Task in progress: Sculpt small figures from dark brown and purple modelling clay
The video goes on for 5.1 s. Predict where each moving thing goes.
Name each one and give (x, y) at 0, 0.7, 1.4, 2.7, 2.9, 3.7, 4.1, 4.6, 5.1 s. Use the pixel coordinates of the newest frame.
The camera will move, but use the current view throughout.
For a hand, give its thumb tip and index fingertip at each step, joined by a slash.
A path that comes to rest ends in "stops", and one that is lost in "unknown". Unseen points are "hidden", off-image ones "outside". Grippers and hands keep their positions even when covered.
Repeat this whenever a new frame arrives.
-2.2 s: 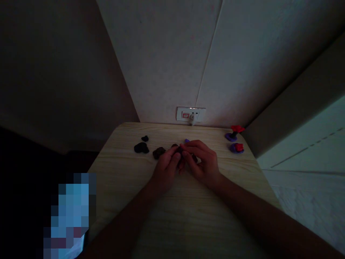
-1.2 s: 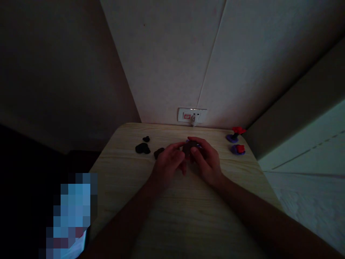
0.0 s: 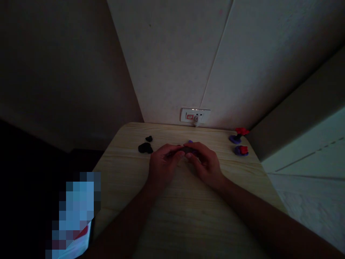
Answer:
large dark brown clay piece: (183, 150) (181, 151) (180, 153) (184, 161) (182, 156) (179, 160) stops
left hand: (184, 151)/(184, 149) (190, 154)/(186, 148) (184, 153)/(187, 152) (181, 151)/(182, 158) (181, 150)/(180, 152) (174, 146)/(179, 151) (174, 143)/(180, 149) (181, 149)/(181, 150) (178, 147)/(181, 149)
right hand: (188, 156)/(185, 147) (192, 156)/(190, 141) (187, 160)/(181, 157) (185, 161)/(180, 155) (182, 163)/(179, 149) (178, 167)/(175, 156) (181, 166)/(177, 155) stops

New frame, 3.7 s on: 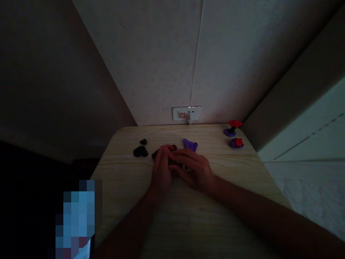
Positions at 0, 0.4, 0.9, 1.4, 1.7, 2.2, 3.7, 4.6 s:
large dark brown clay piece: (172, 161) (172, 161) (172, 161) (171, 162) (178, 153) (178, 150) (176, 158) (173, 163)
left hand: (166, 147)/(173, 151) (166, 144)/(174, 149) (173, 150)/(174, 151) (170, 148)/(175, 150) (172, 149)/(177, 149) (176, 150)/(178, 147) (183, 156)/(184, 156) (185, 163)/(185, 164)
right hand: (172, 169)/(167, 158) (174, 167)/(169, 156) (172, 169)/(171, 156) (173, 168)/(171, 156) (179, 157)/(181, 151) (179, 156)/(178, 147) (178, 157)/(175, 155) (177, 162)/(174, 163)

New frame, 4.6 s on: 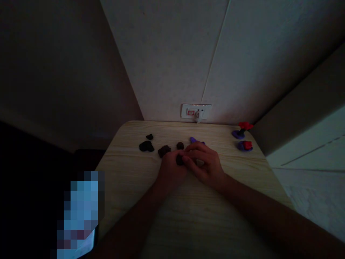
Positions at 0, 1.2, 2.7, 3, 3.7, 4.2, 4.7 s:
large dark brown clay piece: (180, 160) (184, 155) (180, 158) (178, 158) (174, 159) (181, 158) (187, 149)
left hand: (191, 160)/(191, 162) (192, 155)/(193, 152) (182, 144)/(185, 159) (177, 140)/(174, 161) (176, 138)/(178, 159) (177, 141)/(186, 146) (189, 149)/(190, 148)
right hand: (185, 159)/(182, 160) (188, 152)/(186, 149) (199, 141)/(194, 142) (199, 141)/(193, 143) (196, 142)/(192, 146) (185, 157)/(180, 150) (192, 149)/(189, 140)

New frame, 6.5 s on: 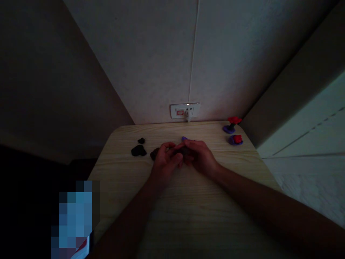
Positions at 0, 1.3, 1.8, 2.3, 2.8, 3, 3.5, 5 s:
large dark brown clay piece: (183, 152) (182, 153) (178, 151) (180, 153) (174, 154) (180, 152) (179, 152) (176, 148)
left hand: (183, 154)/(175, 147) (182, 152)/(177, 149) (179, 150)/(175, 147) (178, 149)/(178, 148) (169, 144)/(175, 150) (175, 148)/(178, 148) (174, 145)/(178, 154) (177, 149)/(174, 145)
right hand: (184, 144)/(177, 150) (184, 145)/(181, 152) (176, 153)/(175, 150) (181, 148)/(175, 150) (176, 156)/(168, 148) (177, 151)/(173, 147) (177, 151)/(173, 149) (178, 149)/(176, 146)

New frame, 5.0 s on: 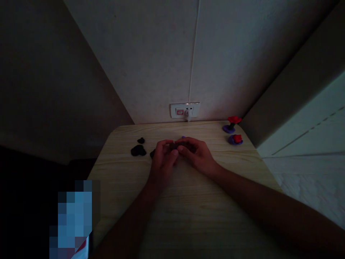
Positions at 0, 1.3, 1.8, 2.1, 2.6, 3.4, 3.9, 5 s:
large dark brown clay piece: (176, 147) (178, 149) (177, 146) (176, 145) (179, 142) (161, 144) (157, 148) (173, 151)
left hand: (178, 149)/(174, 145) (179, 152)/(175, 148) (180, 150)/(173, 147) (178, 148)/(173, 144) (181, 152)/(175, 150) (169, 146)/(167, 143) (163, 147)/(162, 143) (178, 151)/(179, 149)
right hand: (178, 149)/(176, 145) (181, 148)/(178, 144) (180, 149)/(176, 144) (180, 146)/(178, 136) (177, 151)/(177, 140) (183, 146)/(181, 140) (174, 149)/(171, 143) (181, 145)/(180, 137)

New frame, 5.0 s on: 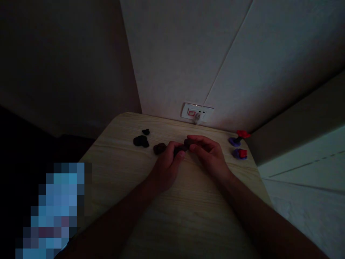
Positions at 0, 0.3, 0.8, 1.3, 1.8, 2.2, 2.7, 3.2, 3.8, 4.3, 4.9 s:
large dark brown clay piece: (179, 150) (178, 150) (177, 150) (178, 148) (177, 149) (178, 147) (168, 146) (162, 149) (190, 169) (190, 169) (189, 162)
small dark brown clay ball: (188, 143) (186, 144) (184, 146) (186, 143) (188, 142) (189, 141) (184, 148) (180, 153) hidden hidden hidden
left hand: (184, 151)/(185, 149) (182, 151)/(184, 150) (181, 151)/(181, 152) (182, 149)/(183, 151) (179, 149)/(182, 148) (182, 147)/(183, 145) (166, 137)/(175, 144) (162, 141)/(170, 149) (197, 173)/(194, 174) (197, 175)/(193, 171) (195, 166)/(193, 164)
right hand: (189, 146)/(189, 138) (187, 148)/(188, 140) (184, 151)/(185, 142) (187, 149)/(187, 138) (191, 144)/(190, 137) (187, 145)/(187, 136) (183, 152)/(181, 147) (189, 148)/(187, 143) (218, 138)/(204, 140) (212, 138)/(201, 142) (210, 138)/(200, 144)

